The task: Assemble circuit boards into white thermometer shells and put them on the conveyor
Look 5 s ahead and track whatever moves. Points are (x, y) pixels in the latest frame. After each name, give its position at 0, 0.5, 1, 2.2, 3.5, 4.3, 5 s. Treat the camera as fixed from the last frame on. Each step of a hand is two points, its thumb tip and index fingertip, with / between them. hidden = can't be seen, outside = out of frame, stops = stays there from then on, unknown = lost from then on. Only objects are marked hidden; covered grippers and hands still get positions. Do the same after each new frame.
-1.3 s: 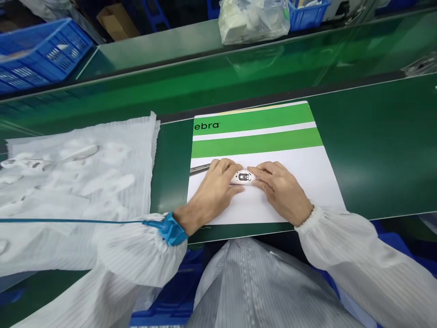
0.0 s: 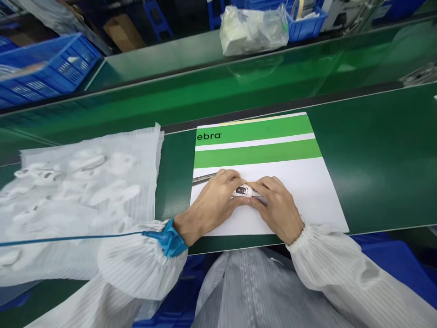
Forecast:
white digital thermometer: (242, 190) (240, 192) (241, 197) (243, 194) (252, 196) (247, 195) (158, 107)
left hand: (248, 196)/(248, 186) (236, 195)/(239, 186) (237, 200)/(241, 193) (247, 174)/(246, 180) (247, 210)/(245, 199) (250, 205)/(254, 203) (176, 112)/(165, 110)
right hand: (249, 194)/(245, 185) (253, 193)/(248, 187) (256, 195)/(250, 191) (245, 201)/(243, 185) (263, 191)/(259, 186) (257, 168)/(254, 179) (244, 132)/(235, 135)

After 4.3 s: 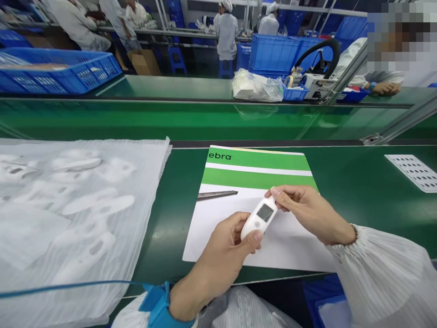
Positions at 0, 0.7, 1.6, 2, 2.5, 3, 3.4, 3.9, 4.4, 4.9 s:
white digital thermometer: (260, 219) (182, 131) (296, 126) (280, 138) (295, 152) (295, 152) (302, 153) (309, 155) stops
left hand: (265, 228)/(265, 228) (196, 136)/(186, 133) (306, 128)/(300, 131) (292, 133)/(285, 140) (314, 146)/(308, 144) (310, 142)/(306, 144) (319, 154)/(313, 151) (330, 154)/(324, 151) (335, 155)/(326, 155) (335, 171)/(326, 158)
right hand: (272, 192)/(265, 203) (256, 162)/(246, 164) (260, 158)/(257, 158) (300, 129)/(284, 129) (306, 129)/(291, 136) (310, 130)/(296, 137) (311, 132)/(297, 140) (312, 133)/(300, 142) (313, 133)/(302, 141) (313, 135)/(307, 141)

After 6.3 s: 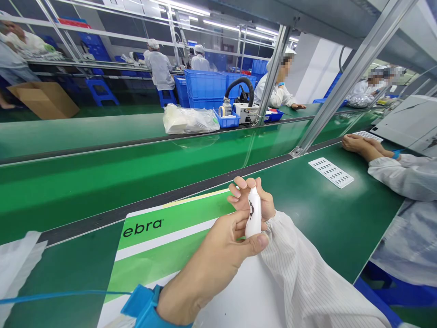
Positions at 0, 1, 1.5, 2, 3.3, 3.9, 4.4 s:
white digital thermometer: (253, 217) (262, 224) (260, 223) (264, 223) (247, 211) (251, 220) (251, 220)
left hand: (281, 236)/(269, 237) (292, 241)/(278, 232) (281, 244)/(264, 216) (282, 248)/(265, 220) unknown
right hand: (257, 177)/(253, 189) (253, 182)/(253, 197) (254, 186)/(256, 195) (256, 186)/(257, 193) (259, 177)/(251, 191) (253, 181)/(248, 196) (252, 182)/(246, 198)

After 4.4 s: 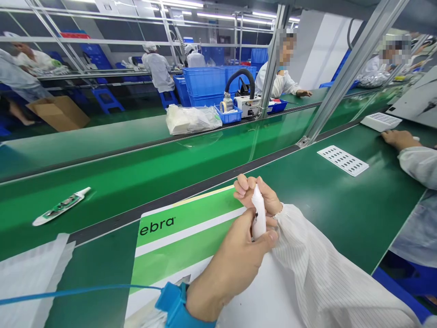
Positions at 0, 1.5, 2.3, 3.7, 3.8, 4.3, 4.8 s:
white digital thermometer: (259, 214) (247, 255) (253, 257) (244, 252) (244, 253) (236, 255) (252, 245)
white half shell with green circuit board: (61, 208) (61, 208) (61, 208) (169, 207) (168, 230) (175, 269) (175, 269)
left hand: (277, 224)/(276, 219) (244, 269)/(248, 249) (262, 222)/(258, 219) (161, 217)/(161, 220) (154, 243)/(158, 242) (301, 246)/(293, 230) (267, 249)/(264, 231)
right hand: (257, 176)/(253, 192) (249, 258)/(245, 250) (253, 266)/(253, 251) (268, 253)/(258, 239) (267, 252)/(258, 236) unknown

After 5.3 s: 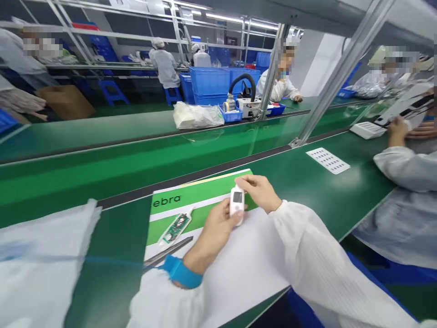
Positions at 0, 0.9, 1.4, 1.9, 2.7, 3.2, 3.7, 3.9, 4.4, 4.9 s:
white digital thermometer: (237, 203) (231, 196) (238, 204) (252, 223) (243, 222) (226, 215) (225, 215) (225, 215) (227, 213) (227, 210)
left hand: (246, 210)/(243, 200) (237, 211)/(233, 195) (226, 218)/(236, 205) (253, 201)/(253, 199) (250, 225)/(247, 217) (242, 228)/(237, 218) (238, 231)/(236, 219) (239, 231)/(235, 216) (241, 226)/(240, 215) (244, 225)/(242, 212)
right hand: (235, 180)/(235, 187) (234, 172)/(231, 181) (237, 205)/(234, 202) (249, 229)/(246, 218) (254, 210)/(253, 213) (219, 187)/(218, 198) (220, 187)/(220, 200) (220, 187)/(219, 200) (221, 187)/(212, 197) (225, 182)/(220, 193)

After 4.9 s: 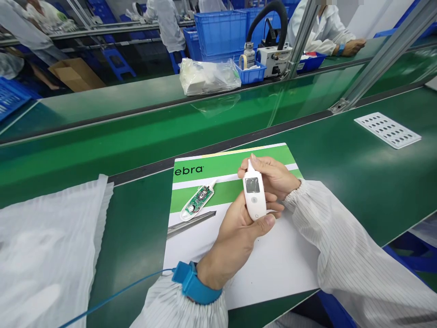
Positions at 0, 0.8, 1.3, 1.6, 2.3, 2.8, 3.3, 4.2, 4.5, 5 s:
white digital thermometer: (254, 191) (260, 188) (258, 191) (258, 192) (257, 187) (263, 188) (264, 188) stops
left hand: (279, 213)/(275, 195) (278, 211)/(282, 196) (275, 206)/(277, 195) (276, 207)/(279, 196) (260, 197)/(268, 194) (277, 206)/(269, 185) (281, 214)/(270, 186) (282, 217)/(270, 188) (282, 218)/(273, 196) (266, 205)/(260, 179)
right hand: (251, 155)/(242, 169) (257, 148)/(252, 168) (251, 152)/(260, 168) (250, 153)/(261, 169) (256, 146)/(257, 168) (260, 143)/(253, 168) (259, 143)/(253, 168) stops

